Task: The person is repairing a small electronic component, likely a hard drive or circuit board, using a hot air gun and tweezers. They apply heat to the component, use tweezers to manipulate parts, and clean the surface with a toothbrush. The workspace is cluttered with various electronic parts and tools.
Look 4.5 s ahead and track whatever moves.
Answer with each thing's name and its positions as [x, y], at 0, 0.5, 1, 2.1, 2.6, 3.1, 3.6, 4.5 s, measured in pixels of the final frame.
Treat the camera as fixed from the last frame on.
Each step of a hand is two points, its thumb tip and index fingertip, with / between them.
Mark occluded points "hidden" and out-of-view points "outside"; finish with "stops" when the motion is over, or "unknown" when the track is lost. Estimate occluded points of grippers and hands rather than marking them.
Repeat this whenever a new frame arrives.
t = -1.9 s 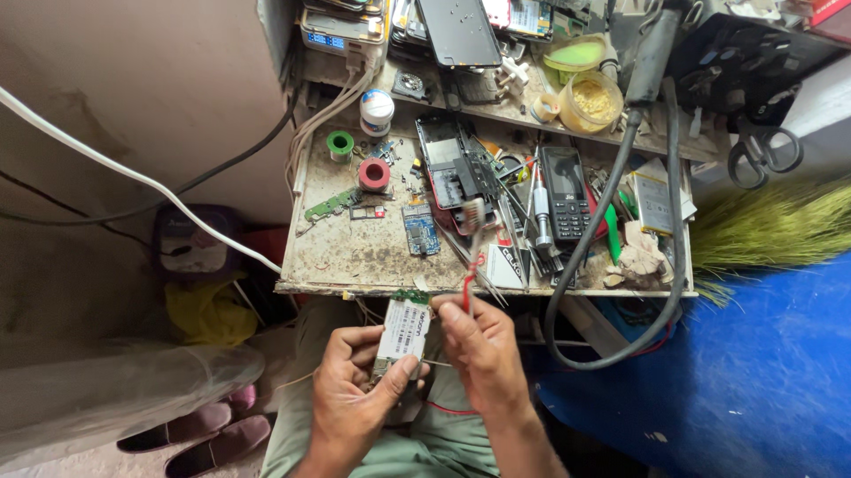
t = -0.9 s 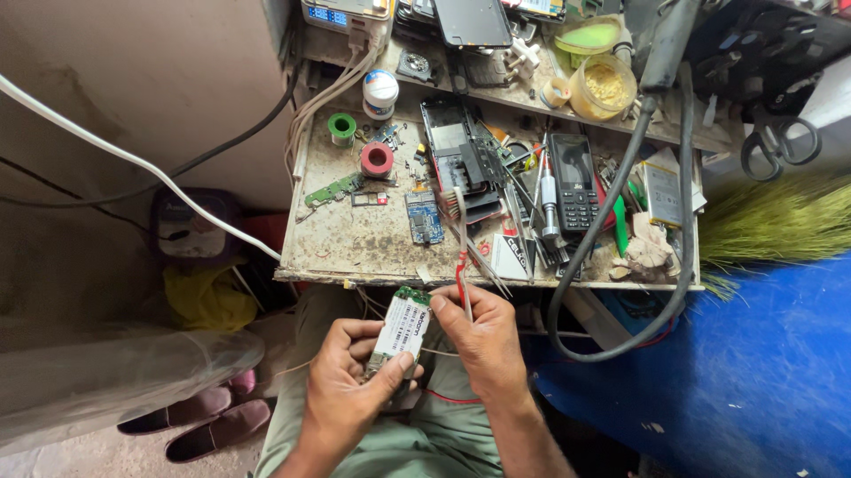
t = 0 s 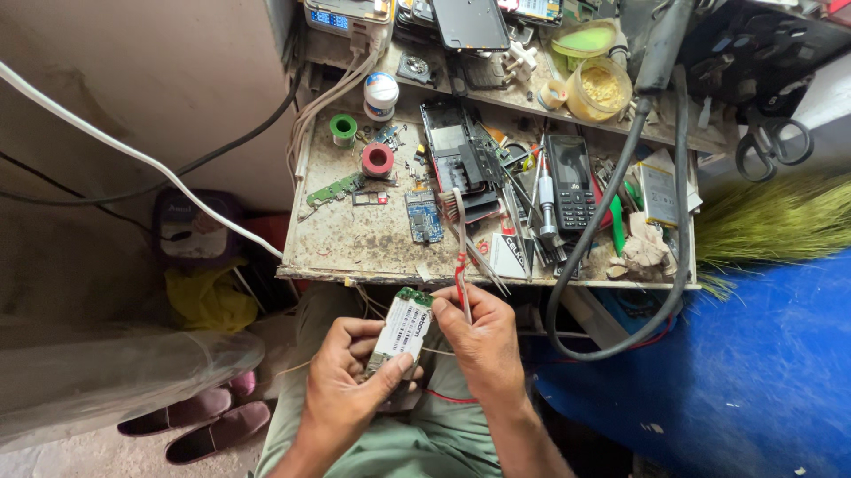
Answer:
phone circuit board with white label: [400, 337] [401, 340] [402, 344] [391, 351] [392, 356] [401, 361] [409, 361] [408, 363]
red and white toothbrush: [460, 266] [460, 267] [456, 269] [478, 283] [476, 283] [471, 279] stops
left hand: [404, 358]/[386, 331] [404, 360]/[386, 334] [407, 366]/[387, 339] [386, 373]/[387, 342] [392, 378]/[384, 347] [394, 386]/[389, 354] [406, 390]/[394, 359] [406, 388]/[391, 360]
right hand: [437, 305]/[433, 303] [436, 307]/[432, 304] [434, 308]/[431, 309] [446, 333]/[439, 332] [445, 333]/[441, 331] [445, 327]/[439, 329] stops

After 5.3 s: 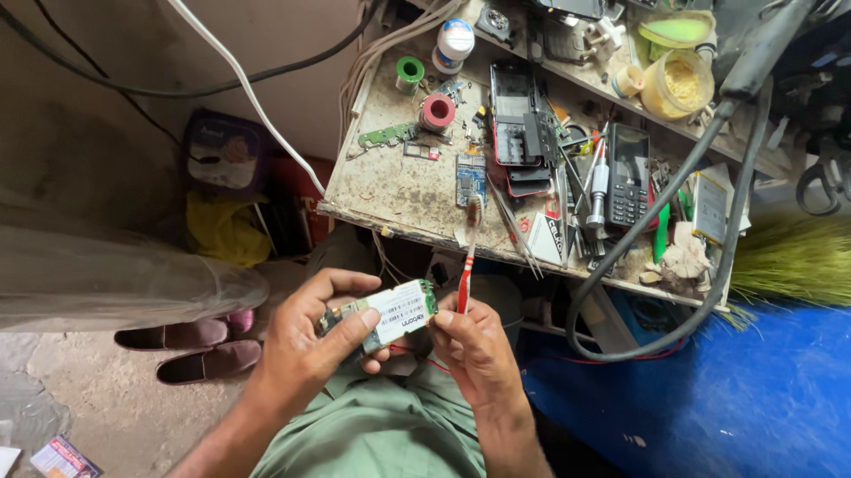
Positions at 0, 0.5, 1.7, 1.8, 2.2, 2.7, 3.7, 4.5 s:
phone circuit board with white label: [382, 315] [379, 292] [372, 291] [373, 291] [372, 292] [373, 305] [386, 352] [403, 371]
red and white toothbrush: [468, 266] [481, 275] [467, 282] [468, 282] [462, 276] [463, 287] [480, 323] [468, 318]
thin beige charging cable: [436, 364] [425, 320] [509, 327] [510, 327] [512, 328] [517, 339] [533, 374] hidden
left hand: [370, 318]/[377, 288] [361, 297]/[352, 249] [363, 290]/[347, 245] [364, 290]/[347, 245] [366, 291]/[344, 239] [371, 310]/[352, 258] [394, 378]/[370, 323] [416, 407]/[392, 369]
right hand: [443, 315]/[441, 319] [442, 322]/[447, 330] [434, 327]/[426, 331] [434, 326]/[427, 332] [434, 326]/[427, 333] [438, 335]/[433, 344] [454, 373]/[445, 379] [446, 350]/[438, 340]

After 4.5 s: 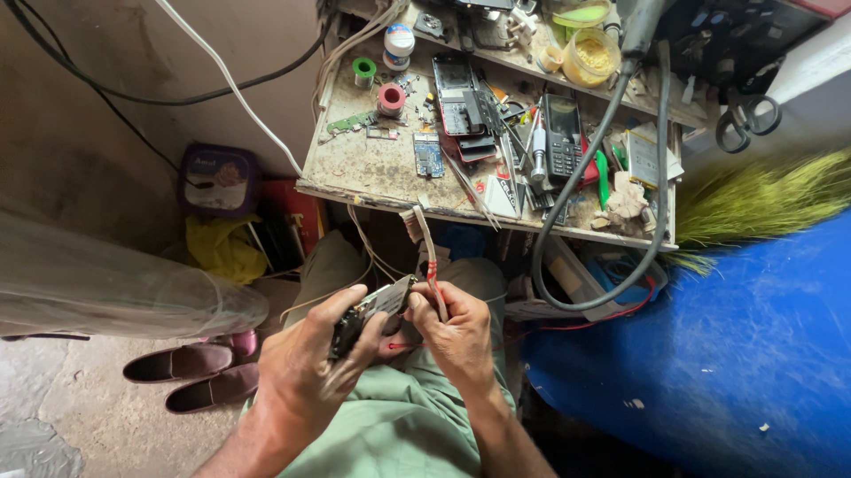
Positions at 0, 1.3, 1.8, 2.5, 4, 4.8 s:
phone circuit board with white label: [372, 309] [356, 274] [355, 257] [351, 191] [365, 172] [365, 172]
red and white toothbrush: [431, 270] [450, 255] [492, 236] [603, 180] [591, 190] [591, 190]
red multimeter probe lead: [572, 327] [572, 327] [572, 327] [572, 327] [572, 327] [514, 364]
thin beige charging cable: hidden [407, 298] [438, 305] [428, 297] [416, 296] [416, 296]
left hand: [381, 328]/[354, 287] [345, 269]/[334, 250] [341, 254]/[334, 230] [347, 188]/[339, 187] [327, 271]/[317, 246] [340, 299]/[338, 281]
right hand: [413, 298]/[407, 294] [419, 292]/[415, 280] [490, 262]/[491, 241] [589, 192]/[605, 171] [636, 286]/[650, 277] [686, 343]/[693, 341]

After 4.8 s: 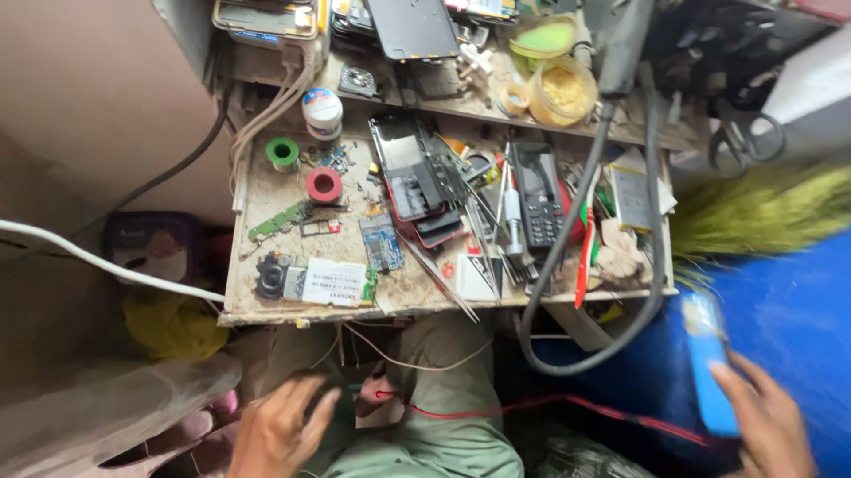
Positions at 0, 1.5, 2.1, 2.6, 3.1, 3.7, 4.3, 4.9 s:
blue digital multimeter: [711, 365] [446, 366] [449, 377] [455, 376] [483, 430] [563, 306] [620, 217] [624, 228]
red multimeter probe lead: [532, 404] [486, 466] [470, 468] [466, 473] outside outside [448, 376] [480, 402]
black multimeter probe lead: hidden hidden hidden hidden hidden outside [410, 408] [411, 444]
left hand: [332, 398]/[325, 377] [400, 350]/[466, 327] [402, 325]/[469, 328] [411, 323]/[474, 335] [410, 441]/[506, 387] [352, 448]/[368, 423] outside outside/[406, 437]
right hand: [713, 366]/[717, 352] [453, 403]/[468, 378] [458, 414]/[454, 392] [463, 415]/[458, 399] outside/[484, 422] outside [654, 231]/[629, 231] outside/[449, 466]

